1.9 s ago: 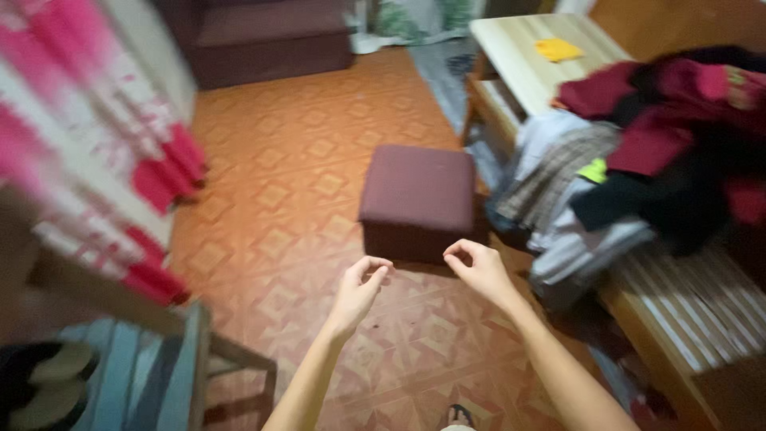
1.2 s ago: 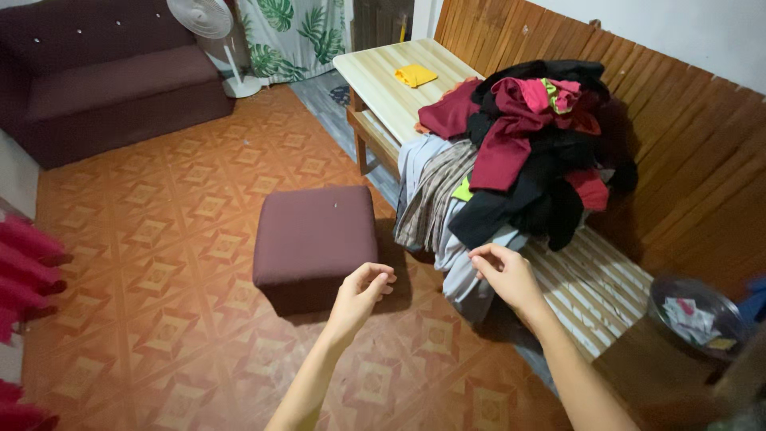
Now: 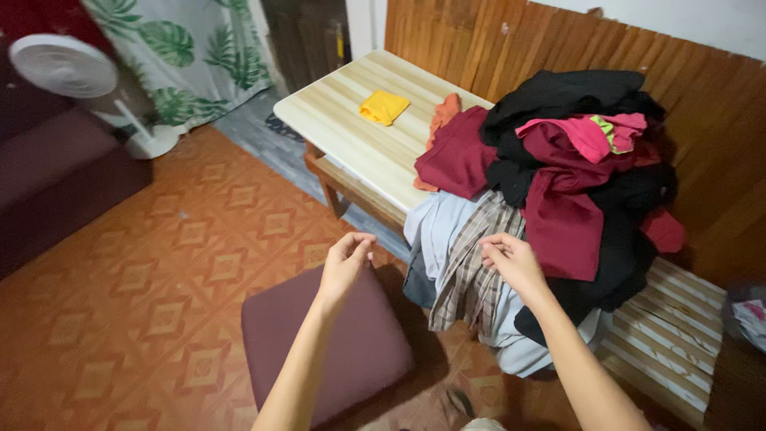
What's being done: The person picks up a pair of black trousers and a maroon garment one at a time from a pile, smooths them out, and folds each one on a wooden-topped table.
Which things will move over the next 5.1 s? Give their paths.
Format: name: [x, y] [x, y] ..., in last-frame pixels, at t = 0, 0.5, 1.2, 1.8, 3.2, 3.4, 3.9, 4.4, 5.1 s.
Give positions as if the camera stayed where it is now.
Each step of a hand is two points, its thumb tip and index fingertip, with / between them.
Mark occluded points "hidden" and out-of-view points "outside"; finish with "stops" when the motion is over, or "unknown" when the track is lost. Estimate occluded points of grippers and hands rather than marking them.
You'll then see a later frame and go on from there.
black trousers: [569, 97] [569, 97] [569, 97] [556, 88] [403, 71] [385, 66] [365, 99] [360, 108] [360, 108]
left hand: [369, 240]/[375, 239] [363, 225]/[370, 225] [479, 159]/[484, 163] [476, 103]/[481, 107] [364, 37]/[366, 43] [348, 29]/[353, 35] [322, 57]/[327, 68] [326, 103]/[327, 109] [328, 126]/[330, 129]
right hand: [486, 246]/[481, 244] [483, 218]/[478, 217] [549, 172]/[544, 170] [581, 121]/[583, 96] [431, 6]/[433, 15] [411, 0]/[414, 12] [388, 39]/[397, 44] [391, 77]/[391, 82] [368, 120]/[373, 110]

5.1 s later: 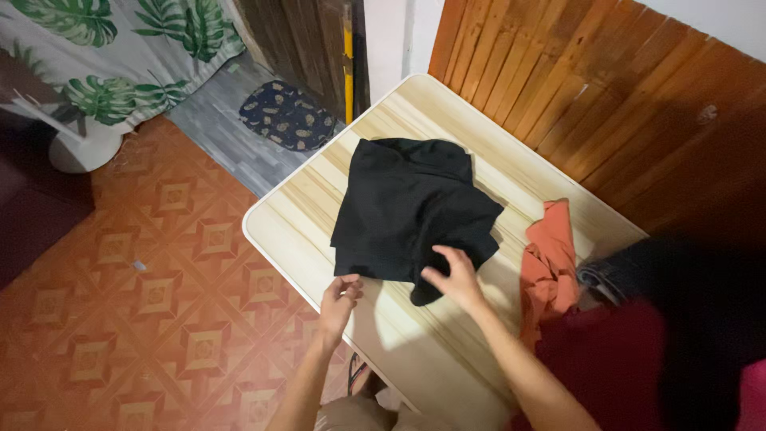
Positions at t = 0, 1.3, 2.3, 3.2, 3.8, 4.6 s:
black trousers: [409, 215] [395, 216] [422, 250] [431, 243] [422, 222] [415, 288]
left hand: [356, 283]/[359, 278] [347, 259]/[298, 232] [341, 277]/[336, 273] [377, 257]/[390, 252] [404, 167]/[409, 169] [326, 239]/[335, 233]
right hand: [427, 270]/[436, 247] [465, 251]/[471, 264] [405, 289]/[404, 284] [477, 274]/[471, 282] [449, 261]/[458, 239] [503, 273]/[533, 265]

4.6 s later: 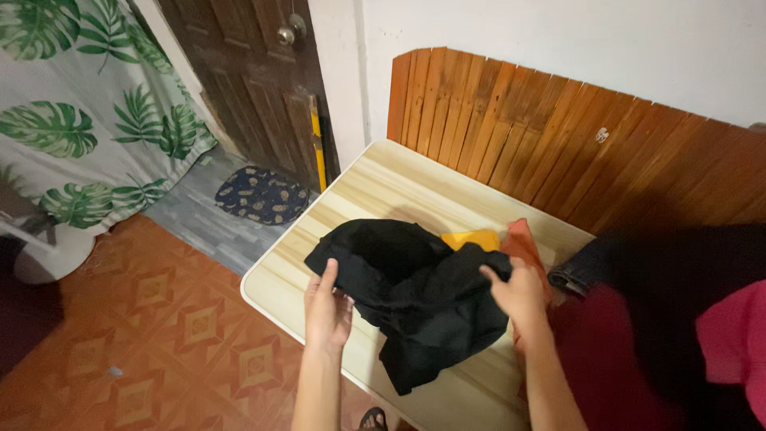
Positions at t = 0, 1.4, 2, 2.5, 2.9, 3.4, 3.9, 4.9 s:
black trousers: [413, 299] [458, 299] [457, 283] [435, 283] [450, 281] [448, 251] [397, 286] [437, 276]
left hand: [335, 263]/[340, 259] [425, 239]/[431, 209] [433, 188]/[464, 194] [378, 196]/[411, 193] [362, 168]/[346, 162] [396, 166]/[391, 157] [379, 172]/[379, 169] [434, 163]/[446, 160]
right hand: [479, 267]/[501, 257] [519, 278]/[499, 231] [509, 224]/[524, 218] [455, 262]/[441, 235] [466, 222]/[473, 202] [489, 177]/[516, 161] [563, 191]/[571, 189] [449, 227]/[451, 213]

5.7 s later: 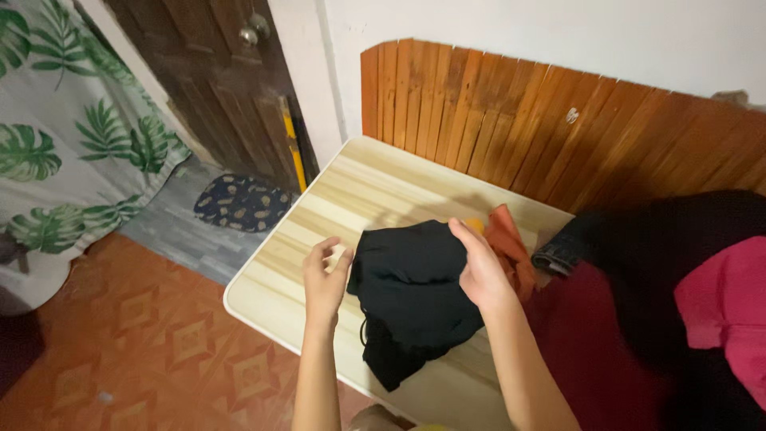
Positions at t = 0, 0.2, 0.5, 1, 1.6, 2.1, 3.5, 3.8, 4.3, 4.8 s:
black trousers: [413, 297] [416, 302] [412, 307] [419, 301] [403, 280] [424, 296] [396, 292] [384, 291] [392, 296] [403, 291]
left hand: [348, 250]/[333, 242] [374, 255]/[379, 253] [403, 277]/[395, 291] [390, 274]/[387, 268] [333, 213]/[341, 196] [398, 206]/[409, 194] [359, 236]/[354, 237] [282, 253]/[285, 243] [334, 219]/[345, 219] [361, 216]/[367, 224]
right hand: [456, 222]/[446, 216] [461, 238]/[449, 233] [462, 238]/[446, 229] [470, 236]/[466, 237] [474, 218]/[485, 211] [451, 248]/[434, 225] [416, 221]/[403, 205] [428, 248]/[417, 238] [361, 250]/[359, 246] [419, 265]/[411, 249]

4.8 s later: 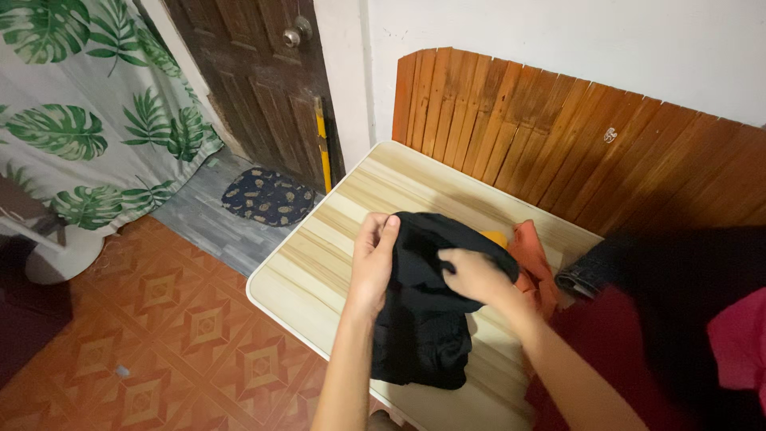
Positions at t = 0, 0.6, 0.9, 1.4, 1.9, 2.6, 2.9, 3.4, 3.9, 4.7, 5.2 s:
black trousers: [429, 297] [434, 258] [436, 260] [426, 289] [420, 291] [426, 305] [418, 307] [431, 293] [423, 294] [427, 309] [417, 311]
left hand: [395, 218]/[400, 226] [369, 202]/[372, 198] [362, 203]/[363, 200] [418, 269]/[410, 269] [385, 291]/[386, 283] [386, 303]/[395, 300] [372, 274]/[375, 280] [353, 243]/[355, 252] [355, 238]/[362, 234] [387, 251]/[404, 245] [366, 259]/[380, 262]
right hand: [444, 272]/[438, 256] [552, 178]/[549, 169] [565, 216]/[566, 190] [431, 319]/[425, 295] [407, 320]/[406, 309] [447, 310]/[444, 309] [435, 301]/[424, 285] [475, 240]/[481, 221] [460, 261]/[459, 254] [428, 274]/[422, 281] [424, 318]/[429, 310]

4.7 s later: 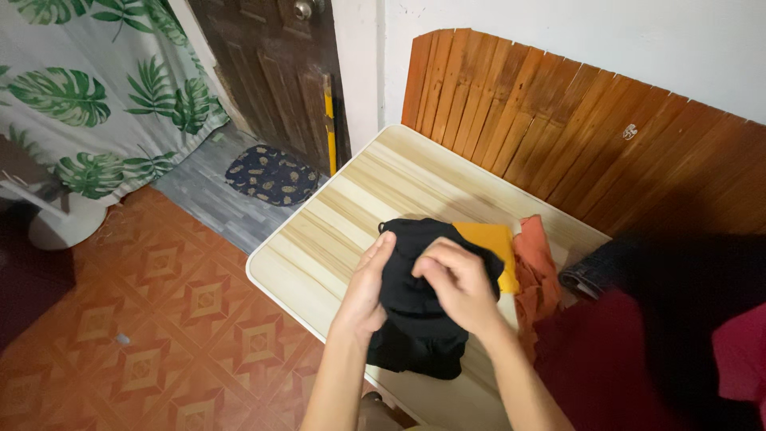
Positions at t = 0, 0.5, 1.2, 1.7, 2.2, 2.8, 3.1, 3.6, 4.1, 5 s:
black trousers: [425, 297] [415, 298] [409, 304] [429, 283] [419, 290] [438, 237] [422, 281] [436, 273] [427, 207] [476, 251]
left hand: [387, 236]/[406, 231] [366, 243]/[380, 246] [422, 270]/[423, 266] [381, 275]/[369, 237] [431, 275]/[421, 274] [415, 291]/[408, 331] [419, 305]/[405, 335] [412, 285]/[402, 311] [393, 206]/[345, 165] [433, 218]/[425, 216]
right hand: [428, 262]/[421, 269] [421, 306]/[426, 298] [424, 289]/[414, 270] [524, 237]/[528, 227] [428, 308]/[441, 269] [527, 168]/[515, 174] [438, 258]/[439, 216] [401, 262]/[401, 255] [456, 113]/[453, 103] [532, 149]/[518, 149]

